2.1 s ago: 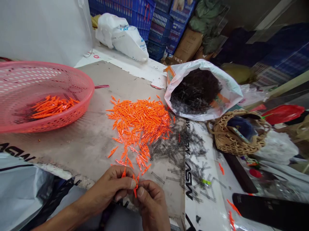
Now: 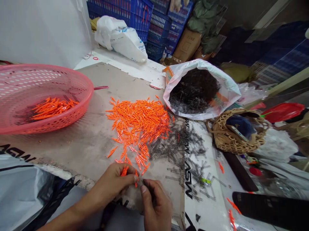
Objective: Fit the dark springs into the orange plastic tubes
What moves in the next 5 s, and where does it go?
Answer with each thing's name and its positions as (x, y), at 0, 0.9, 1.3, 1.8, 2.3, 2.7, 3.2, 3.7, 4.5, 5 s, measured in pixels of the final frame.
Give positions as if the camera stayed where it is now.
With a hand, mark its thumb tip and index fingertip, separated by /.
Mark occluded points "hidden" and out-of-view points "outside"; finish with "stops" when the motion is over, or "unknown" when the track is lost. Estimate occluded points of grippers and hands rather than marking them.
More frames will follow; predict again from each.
bunch of orange tubes with springs: (125, 171) (121, 175) (121, 172) (120, 167) (126, 165) (127, 167) (128, 170) (123, 168) (124, 174) (117, 169)
orange plastic tube: (136, 178) (137, 178) (136, 179) (129, 182) hidden hidden hidden hidden hidden hidden
left hand: (137, 178)/(135, 186) (139, 179)/(133, 187) (137, 178)/(135, 188) (132, 172)/(130, 180) (140, 166)/(137, 173) (135, 175)/(145, 176) (137, 178)/(141, 182) (141, 172)/(135, 182) (140, 177)/(139, 185) (127, 162)/(125, 174)
right hand: (146, 187)/(142, 186) (142, 187)/(136, 187) (142, 186)/(135, 187) (144, 185)/(138, 185) (148, 174)/(144, 176) (173, 181)/(166, 176) (147, 182)/(143, 179) (144, 183)/(140, 181) (145, 181)/(139, 184) (146, 176)/(142, 174)

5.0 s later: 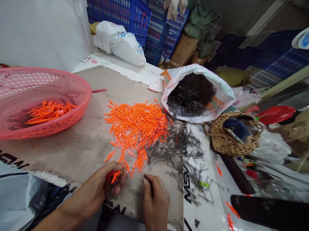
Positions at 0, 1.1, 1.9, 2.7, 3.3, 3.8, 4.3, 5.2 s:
bunch of orange tubes with springs: (115, 175) (123, 171) (119, 172) (119, 173) (118, 176) (119, 175) (115, 165) (110, 167)
left hand: (125, 167)/(123, 180) (137, 176)/(135, 187) (134, 176)/(132, 186) (137, 174)/(133, 184) (135, 177)/(130, 188) (134, 179)/(127, 192) (130, 164)/(123, 176) (128, 164)/(118, 182)
right hand: (145, 181)/(140, 180) (172, 179)/(169, 174) (155, 170)/(148, 169) (142, 185)/(135, 184) (141, 186)/(136, 184) (139, 183)/(131, 192) (154, 171)/(149, 173) (138, 175)/(134, 178)

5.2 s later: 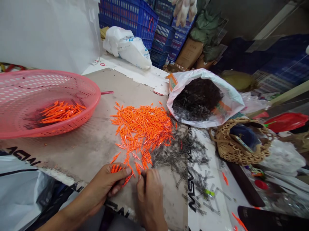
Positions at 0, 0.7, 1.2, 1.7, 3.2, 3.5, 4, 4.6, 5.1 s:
bunch of orange tubes with springs: (116, 169) (127, 172) (124, 172) (122, 176) (122, 180) (122, 178) (117, 171) hidden hidden
left hand: (134, 166)/(124, 184) (142, 179)/(138, 181) (139, 177)/(138, 173) (138, 178)/(134, 190) (137, 182)/(136, 194) (137, 179)/(130, 195) (127, 165)/(127, 170) (73, 108)/(64, 88) (136, 187)/(147, 169)
right hand: (142, 178)/(139, 180) (143, 187)/(136, 190) (144, 188)/(140, 187) (143, 188)/(139, 184) (142, 185)/(135, 194) (140, 191)/(135, 195) (153, 187)/(150, 183) (173, 175)/(171, 178) (167, 180)/(164, 175)

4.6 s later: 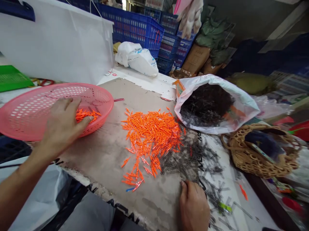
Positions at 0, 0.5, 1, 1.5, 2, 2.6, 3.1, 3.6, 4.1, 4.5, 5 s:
small bunch of dark springs: hidden hidden hidden hidden (161, 189) (156, 196) (152, 196) (147, 201) (149, 197) (150, 194) (155, 195)
left hand: (93, 114)/(86, 97) (145, 192)/(156, 174) (137, 184)/(140, 185) (141, 180)/(140, 185) (161, 189)/(166, 190) (151, 200)/(152, 199) (147, 199)/(140, 208) (143, 203)/(142, 211) unknown
right hand: (182, 182)/(180, 185) (176, 186)/(173, 181) (176, 183)/(175, 177) (173, 191)/(169, 193) (165, 189)/(159, 200) (164, 202)/(156, 197) (161, 199)/(153, 197) (153, 212)/(150, 201) (171, 198)/(163, 193) (147, 202)/(145, 197) (154, 198)/(150, 195)

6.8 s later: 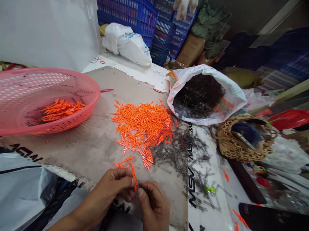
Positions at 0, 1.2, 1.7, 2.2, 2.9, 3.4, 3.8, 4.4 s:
bunch of orange tubes with springs: (135, 184) (135, 185) (122, 164) (125, 165) (130, 166) (125, 171) (127, 173) (130, 176)
small bunch of dark springs: hidden hidden hidden hidden (144, 183) (143, 184) (144, 186) (147, 189)
left hand: (137, 182)/(137, 188) (137, 183)/(135, 192) (128, 164)/(126, 164) (130, 166)/(136, 171) (141, 173)/(138, 178) (140, 176)/(137, 182) (141, 178)/(138, 187) (140, 182)/(138, 192)
right hand: (141, 190)/(138, 193) (141, 192)/(135, 191) (152, 185)/(147, 185) (163, 173)/(159, 175) (143, 186)/(139, 187) (142, 186)/(137, 188) (142, 187)/(138, 186) (144, 188)/(138, 191)

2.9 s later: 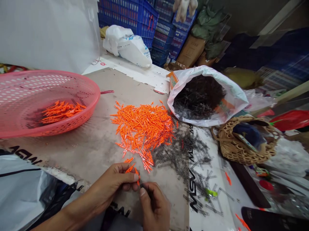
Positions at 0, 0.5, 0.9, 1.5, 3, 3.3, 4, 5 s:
bunch of orange tubes with springs: (129, 169) (125, 174) (127, 176) (129, 179) (105, 164) (104, 168) (115, 175) (125, 176)
small bunch of dark springs: (144, 187) (143, 188) (144, 189) (147, 193) hidden hidden (140, 184) (145, 184)
orange plastic tube: (138, 177) (136, 179) (138, 179) (139, 183) hidden hidden hidden hidden
left hand: (140, 176)/(138, 182) (140, 179)/(137, 186) (141, 182)/(138, 191) (140, 186)/(137, 196) (112, 157)/(113, 158) (117, 170)/(116, 173) (115, 178)/(120, 181) (141, 179)/(137, 187)
right hand: (143, 189)/(139, 191) (142, 190)/(137, 191) (142, 191)/(137, 189) (144, 192)/(138, 195) (167, 171)/(161, 166) (166, 176)/(156, 172) (141, 187)/(135, 184) (143, 188)/(139, 187)

